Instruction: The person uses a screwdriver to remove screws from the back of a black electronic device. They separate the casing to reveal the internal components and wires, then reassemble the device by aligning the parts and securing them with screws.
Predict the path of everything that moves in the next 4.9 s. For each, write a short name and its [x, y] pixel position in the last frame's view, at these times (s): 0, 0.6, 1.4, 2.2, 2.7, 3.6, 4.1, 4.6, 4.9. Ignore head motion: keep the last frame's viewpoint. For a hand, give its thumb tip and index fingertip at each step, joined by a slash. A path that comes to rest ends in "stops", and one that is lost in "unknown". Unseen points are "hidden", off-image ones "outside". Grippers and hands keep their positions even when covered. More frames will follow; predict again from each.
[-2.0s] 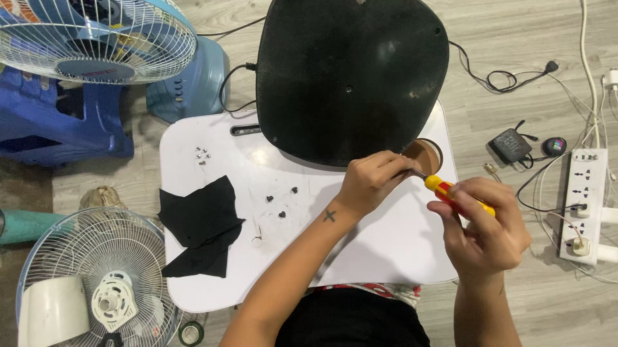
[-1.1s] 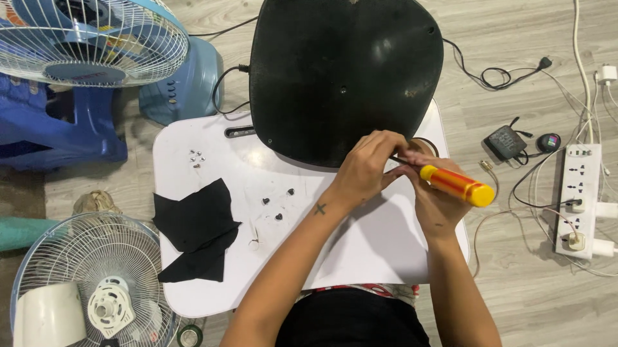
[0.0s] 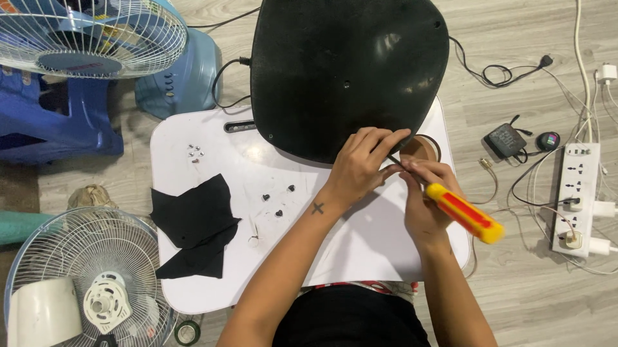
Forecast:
red and yellow screwdriver: [436, 193] [491, 196] [452, 172] [365, 116] outside outside outside outside outside
left hand: [404, 165]/[407, 129] [313, 177]/[314, 166] [211, 178]/[206, 160] [327, 147]/[338, 132] [304, 43]/outside [305, 44]/outside [308, 42]/outside [308, 41]/outside [307, 44]/outside
right hand: [395, 167]/[409, 162] [438, 187]/[451, 167] [411, 187]/[421, 167] [369, 124]/[431, 65] outside [264, 11]/outside outside [276, 17]/outside [272, 22]/[262, 5]

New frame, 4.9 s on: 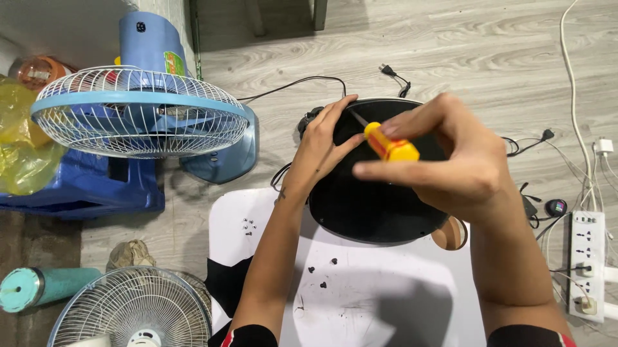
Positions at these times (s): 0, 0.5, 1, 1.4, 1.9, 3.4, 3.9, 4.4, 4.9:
red and yellow screwdriver: [375, 133] [375, 125] [377, 129] [395, 154] [385, 132] [373, 146] [352, 114] [368, 104] [355, 112]
left hand: [361, 140]/[355, 95] [363, 137]/[352, 93] [357, 139]/[349, 93] [353, 136]/[370, 114] [351, 131]/[360, 113] [351, 143]/[358, 129] [376, 146]/[342, 101] [347, 130]/[348, 123] [362, 122]/[350, 104]
right hand: [365, 168]/[366, 166] [368, 153]/[378, 153] [360, 149]/[379, 127] [388, 165]/[370, 149] [355, 158]/[352, 137] [345, 182]/[340, 160] [330, 141]/[342, 81] [351, 121]/[359, 107] [353, 121]/[358, 107]

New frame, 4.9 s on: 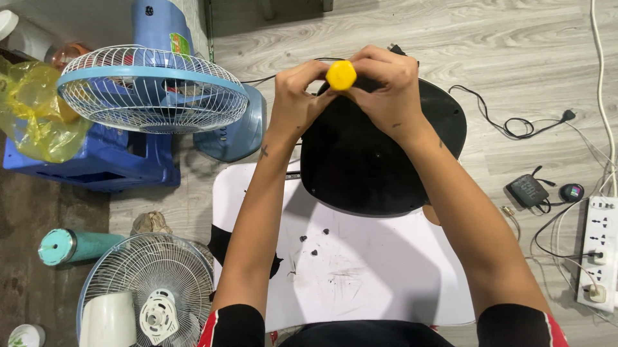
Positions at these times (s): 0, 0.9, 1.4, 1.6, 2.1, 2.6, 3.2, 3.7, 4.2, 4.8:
red and yellow screwdriver: [340, 77] [462, 163] [557, 200] [560, 178] [524, 144] [494, 141] [509, 137] [503, 130] [490, 139] [498, 118]
small silver screw: hidden [273, 185] [284, 203] [285, 201] [290, 196] [296, 190] stops
left hand: [348, 88]/[338, 71] [285, 188]/[280, 184] [285, 207]/[277, 199] [294, 185]/[286, 188] [429, 118]/[456, 83] [450, 116]/[447, 111] [448, 123]/[450, 99] stops
right hand: [339, 87]/[341, 71] [429, 170]/[438, 164] [519, 182]/[551, 185] [525, 158]/[558, 161] [495, 125]/[521, 130] [463, 124]/[489, 126] [518, 139]/[560, 133] [508, 143]/[570, 125] [496, 165]/[500, 166] [508, 143]/[532, 120]

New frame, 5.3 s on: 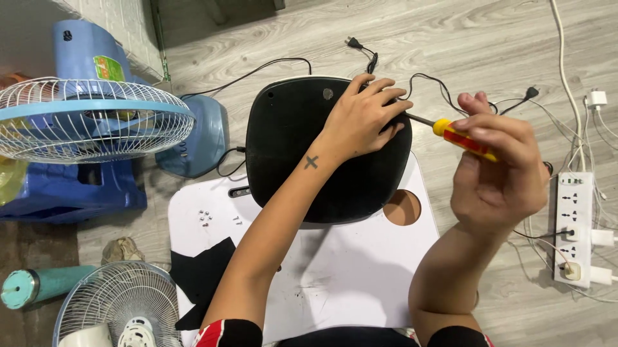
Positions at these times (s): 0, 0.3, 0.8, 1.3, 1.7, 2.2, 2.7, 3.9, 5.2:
red and yellow screwdriver: [443, 127] [443, 128] [448, 126] [450, 119] [443, 117] [435, 108] [429, 100] [463, 97] [463, 111]
left hand: [396, 122]/[407, 103] [390, 120]/[409, 100] [419, 125]/[429, 119] [407, 125]/[442, 115] [425, 124]/[413, 109] [421, 125]/[403, 111] [391, 128]/[414, 90] [389, 124]/[401, 99] [391, 125]/[402, 101]
right hand: [467, 140]/[478, 132] [450, 138]/[469, 140] [430, 153]/[498, 107] [479, 129]/[531, 106] [413, 119]/[441, 105] [405, 123]/[426, 111] [416, 110]/[419, 97] [424, 115]/[427, 102] [424, 121]/[429, 114]

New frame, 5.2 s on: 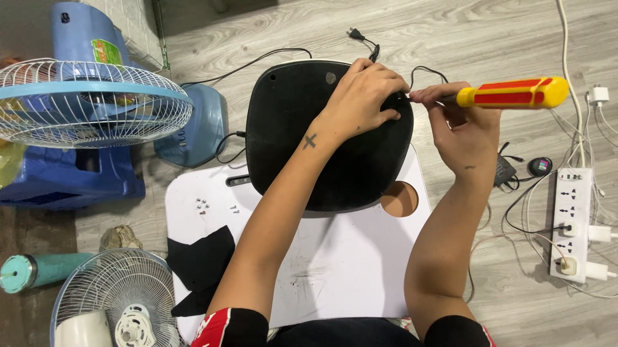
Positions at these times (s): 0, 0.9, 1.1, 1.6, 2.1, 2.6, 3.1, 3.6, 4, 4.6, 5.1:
red and yellow screwdriver: [466, 97] [450, 130] [450, 125] [445, 117] [454, 112] [447, 126] [471, 131] [488, 110] [339, 204] [335, 243] [332, 246]
black base cover plate: [328, 136] [328, 136] [328, 136] [328, 136] [328, 136] [328, 136] [328, 136] [328, 136] [328, 136] [328, 136] [312, 132]
left hand: [394, 115]/[405, 90] [395, 115]/[405, 92] [396, 115]/[405, 92] [398, 112]/[411, 97] [408, 103]/[402, 93] [401, 109]/[402, 95] [403, 108]/[401, 104] [238, 175]/[248, 158] [229, 215]/[225, 209] [241, 184]/[224, 164] [257, 175]/[225, 145]
right hand: [427, 109]/[431, 101] [411, 119]/[414, 117] [414, 119]/[416, 119] [407, 113]/[417, 104] [406, 108]/[412, 100] [405, 123]/[419, 110] [415, 124]/[434, 116] [483, 109]/[475, 105] [372, 212]/[369, 197] [353, 250]/[355, 242] [363, 163]/[399, 131]

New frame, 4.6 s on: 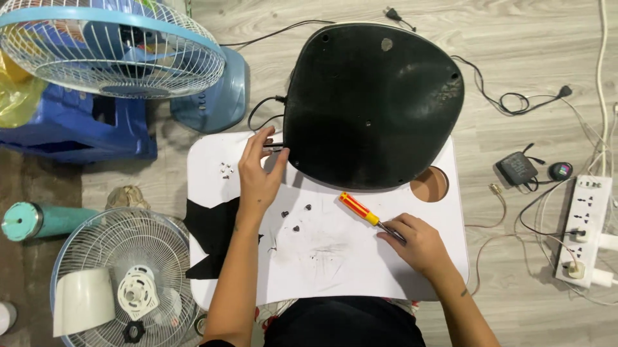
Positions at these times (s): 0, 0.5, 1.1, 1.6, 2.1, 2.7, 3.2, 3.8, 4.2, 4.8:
black base cover plate: [372, 107] [371, 104] [371, 108] [376, 107] [71, 156] [101, 276] [137, 267] stops
cream fan base housing with wires: hidden hidden hidden hidden [367, 103] [367, 103] [367, 103] [367, 103] [369, 90] [354, 35]
left hand: [288, 149]/[274, 127] [304, 142]/[277, 107] [295, 141]/[274, 115] [279, 154]/[258, 125] [45, 282]/[25, 284] [123, 294]/[107, 280] [180, 281]/[159, 259] [282, 163]/[246, 137] [303, 138]/[305, 122] [269, 22]/[255, 1]
right hand: [382, 233]/[385, 225] [413, 143]/[453, 116] [422, 144]/[451, 120] [463, 149]/[459, 122] [436, 171]/[453, 141] [417, 168]/[434, 143] [409, 163]/[436, 135] [407, 157]/[443, 122] [464, 18]/outside outside

